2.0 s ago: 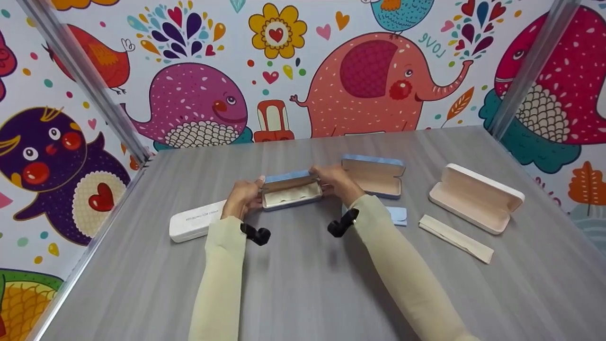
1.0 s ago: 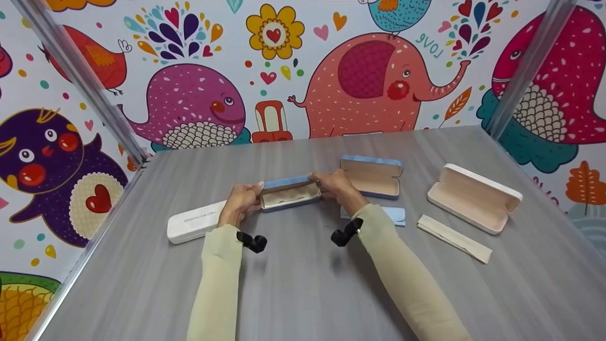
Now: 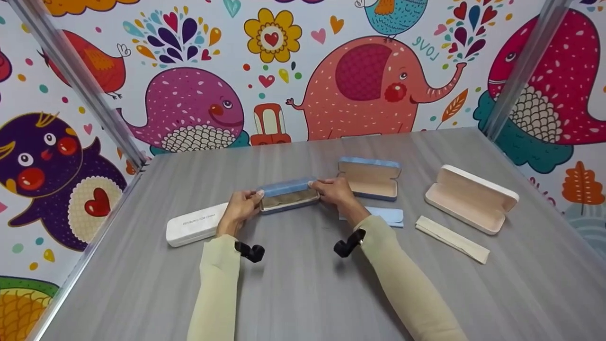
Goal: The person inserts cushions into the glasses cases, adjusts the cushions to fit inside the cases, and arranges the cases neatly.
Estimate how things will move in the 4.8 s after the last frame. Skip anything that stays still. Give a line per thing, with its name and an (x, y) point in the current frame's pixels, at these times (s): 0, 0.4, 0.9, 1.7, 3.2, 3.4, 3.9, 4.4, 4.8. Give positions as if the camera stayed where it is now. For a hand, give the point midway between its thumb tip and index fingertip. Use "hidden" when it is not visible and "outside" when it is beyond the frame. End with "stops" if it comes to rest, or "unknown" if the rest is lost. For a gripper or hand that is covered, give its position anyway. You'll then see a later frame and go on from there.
right hand: (312, 188) (312, 188) (312, 189) (312, 191) (315, 195) (315, 195) (315, 195) (317, 196) (324, 194)

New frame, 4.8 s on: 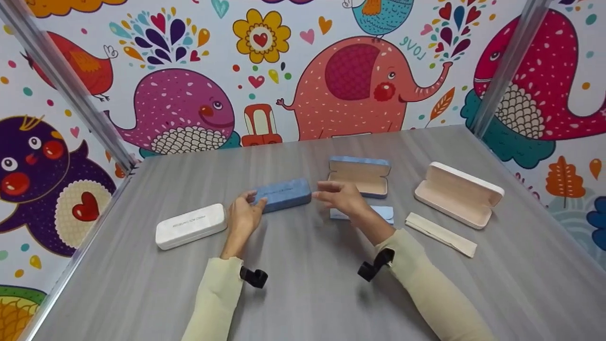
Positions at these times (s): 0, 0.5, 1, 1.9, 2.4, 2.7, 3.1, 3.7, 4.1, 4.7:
light blue folded cloth: (374, 213) (374, 213) (374, 213) (374, 213) (374, 213) (363, 211) (364, 211) (361, 203) stops
left hand: (261, 198) (294, 198) (324, 201) (334, 201) (333, 204) (333, 208) (331, 211) (332, 204) stops
right hand: (315, 193) (340, 197) (368, 199) (387, 204) (389, 209) (389, 212) (389, 215) (388, 206) stops

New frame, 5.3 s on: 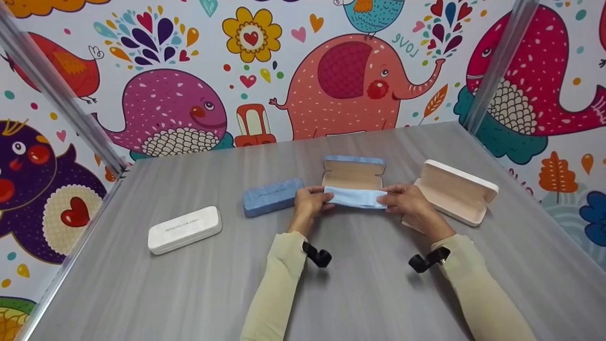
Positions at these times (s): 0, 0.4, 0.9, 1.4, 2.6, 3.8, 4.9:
light blue folded cloth: (355, 198) (355, 189) (353, 182) stops
left hand: (330, 196) (328, 186) (326, 179) (324, 178) (321, 173) (327, 162) (326, 170)
right hand: (377, 200) (379, 193) (381, 184) (376, 183) (388, 179) (383, 167) (378, 173)

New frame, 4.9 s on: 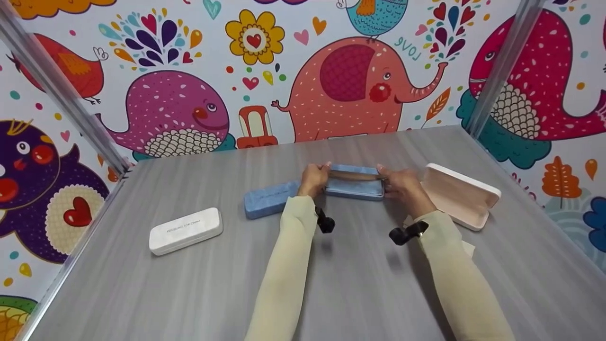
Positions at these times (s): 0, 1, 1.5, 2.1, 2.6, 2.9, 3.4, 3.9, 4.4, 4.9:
left hand: (327, 173) (325, 181) (325, 181) (324, 186) (325, 187) stops
right hand: (379, 176) (381, 184) stops

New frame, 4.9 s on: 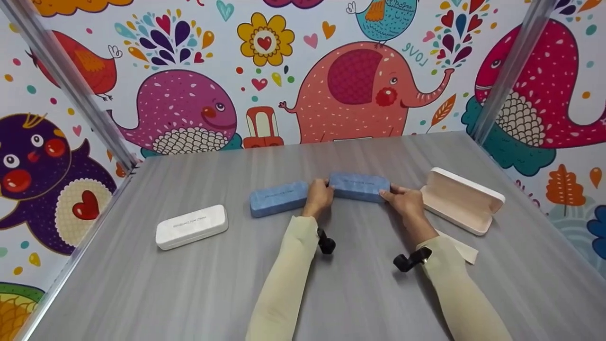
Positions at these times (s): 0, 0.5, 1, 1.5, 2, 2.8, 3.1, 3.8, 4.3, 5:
cream folded cloth: (463, 249) (463, 249) (463, 249) (463, 249) (463, 249) (463, 249) (463, 249) (463, 249) (463, 249) (441, 240)
left hand: (331, 192) (334, 188) (331, 178) (334, 180) (347, 182) (378, 197) (390, 209) (404, 217) (411, 220) (413, 225)
right hand: (387, 191) (387, 186) (381, 180) (384, 180) (394, 186) (423, 203) (440, 213) (456, 231) (463, 241) (464, 254)

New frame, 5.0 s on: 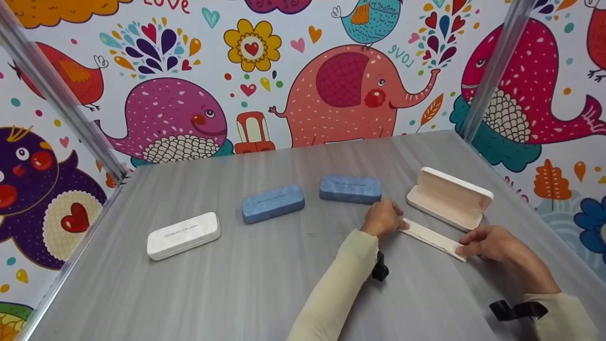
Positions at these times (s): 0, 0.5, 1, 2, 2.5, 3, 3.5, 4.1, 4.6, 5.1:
cream folded cloth: (433, 239) (434, 239) (435, 233) (438, 218) (444, 209) (442, 206) (443, 207) stops
left hand: (405, 225) (404, 228) (406, 220) (407, 207) (412, 197) (412, 192) (415, 189) (413, 178) (423, 176) (424, 177)
right hand: (456, 252) (459, 253) (459, 246) (461, 229) (466, 221) stops

